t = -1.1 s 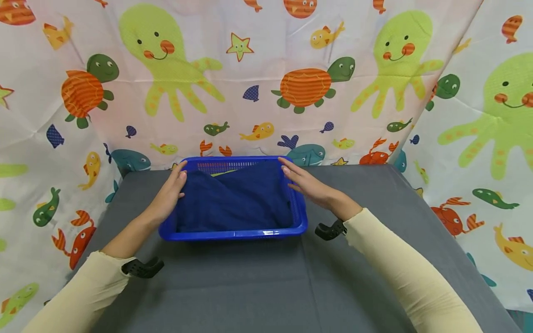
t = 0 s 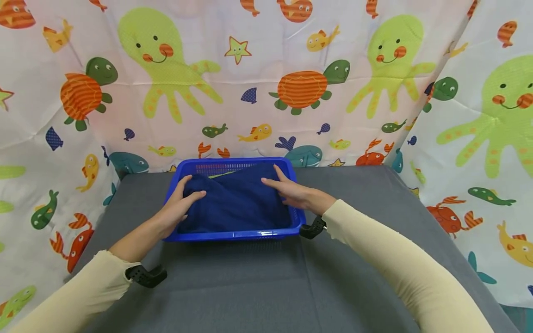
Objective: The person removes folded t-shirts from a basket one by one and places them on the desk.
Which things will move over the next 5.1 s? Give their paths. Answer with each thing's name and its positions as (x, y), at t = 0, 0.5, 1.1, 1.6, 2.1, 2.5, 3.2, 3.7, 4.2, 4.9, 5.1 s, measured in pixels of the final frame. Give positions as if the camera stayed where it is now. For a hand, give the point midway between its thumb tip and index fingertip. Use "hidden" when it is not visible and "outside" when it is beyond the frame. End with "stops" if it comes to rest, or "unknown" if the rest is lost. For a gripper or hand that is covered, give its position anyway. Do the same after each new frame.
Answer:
left hand: (202, 182) (212, 187) (213, 191) (217, 196) (220, 198) (215, 202) (212, 198) (206, 192) (199, 182) (211, 202) (214, 200)
right hand: (271, 172) (268, 174) (266, 176) (261, 184) (259, 186) (259, 191) (260, 189) (262, 185) (268, 171) (270, 184) (272, 183)

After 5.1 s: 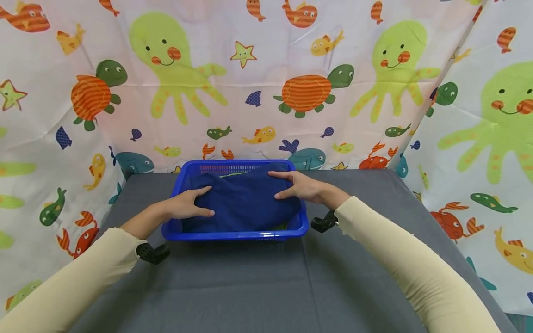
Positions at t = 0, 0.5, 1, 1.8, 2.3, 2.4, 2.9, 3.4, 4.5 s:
navy blue folded t-shirt: (242, 201) (243, 198) (242, 184) (259, 167) (279, 148) (284, 145) (314, 136) (338, 144) (347, 170)
left hand: (217, 198) (218, 194) (212, 173) (224, 153) (240, 132) (245, 129) (272, 117) (300, 125) (315, 160)
right hand: (273, 184) (274, 182) (280, 166) (300, 144) (319, 120) (324, 117) (351, 105) (369, 107) (374, 147)

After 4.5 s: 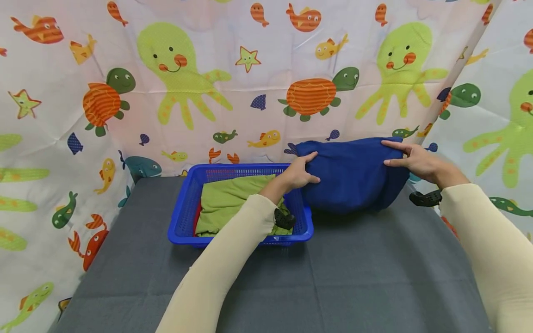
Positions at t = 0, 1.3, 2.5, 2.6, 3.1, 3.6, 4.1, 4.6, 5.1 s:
navy blue folded t-shirt: (351, 175) (366, 198) (355, 203) stops
left hand: (320, 165) (340, 185) (332, 172) (332, 172) (330, 179) (310, 190) (289, 192) (264, 194) (242, 195)
right hand: (382, 152) (392, 176) (393, 172) (391, 173) (375, 172) (356, 180) (338, 185) (315, 188) (294, 193)

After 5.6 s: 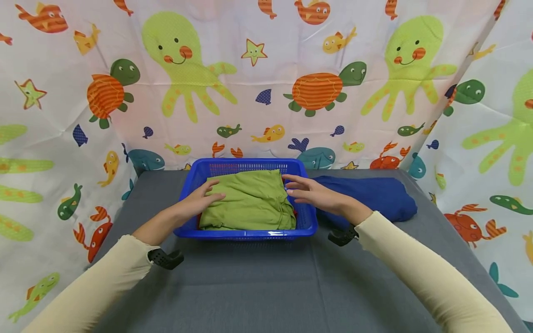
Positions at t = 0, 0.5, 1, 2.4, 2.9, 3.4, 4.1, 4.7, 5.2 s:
lime green folded t-shirt: (248, 201) (248, 201) (245, 201) (244, 203) (245, 200) (248, 189) (249, 187) (259, 179) (269, 150)
left hand: (225, 187) (222, 191) (221, 189) (233, 189) (234, 194) (231, 187) (230, 181) (232, 172) (243, 159)
right hand: (286, 183) (276, 186) (277, 185) (272, 184) (270, 190) (273, 187) (278, 178) (287, 166) (300, 153)

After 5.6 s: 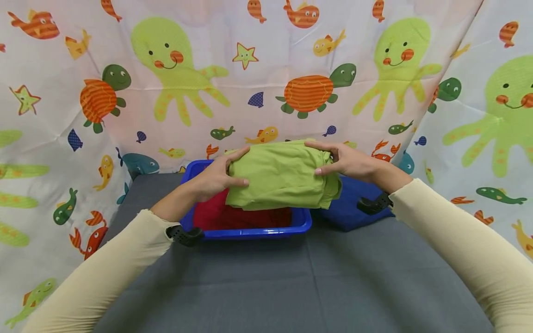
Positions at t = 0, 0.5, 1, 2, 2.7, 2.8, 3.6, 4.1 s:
lime green folded t-shirt: (282, 175) (300, 190) (319, 199) (354, 195) (381, 232) (387, 233) (418, 234) (430, 259)
left hand: (252, 164) (271, 173) (293, 178) (331, 185) (354, 203) (359, 205) (383, 220) (397, 238)
right hand: (311, 157) (330, 167) (352, 171) (388, 178) (410, 195) (414, 197) (435, 208) (443, 226)

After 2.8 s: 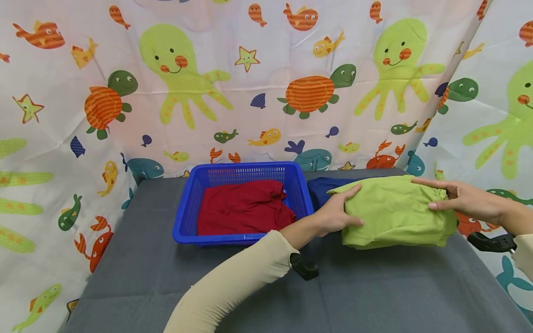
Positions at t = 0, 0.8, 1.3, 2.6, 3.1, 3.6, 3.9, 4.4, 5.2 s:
lime green folded t-shirt: (397, 212) (428, 199) (441, 235) (435, 226) (429, 218) stops
left hand: (364, 201) (389, 215) (403, 234) (399, 244) (393, 241) (384, 241) (378, 241) (354, 239) (314, 215)
right hand: (419, 192) (440, 202) (449, 221) (438, 231) (449, 221) (431, 206) (414, 202) (381, 197) (346, 195)

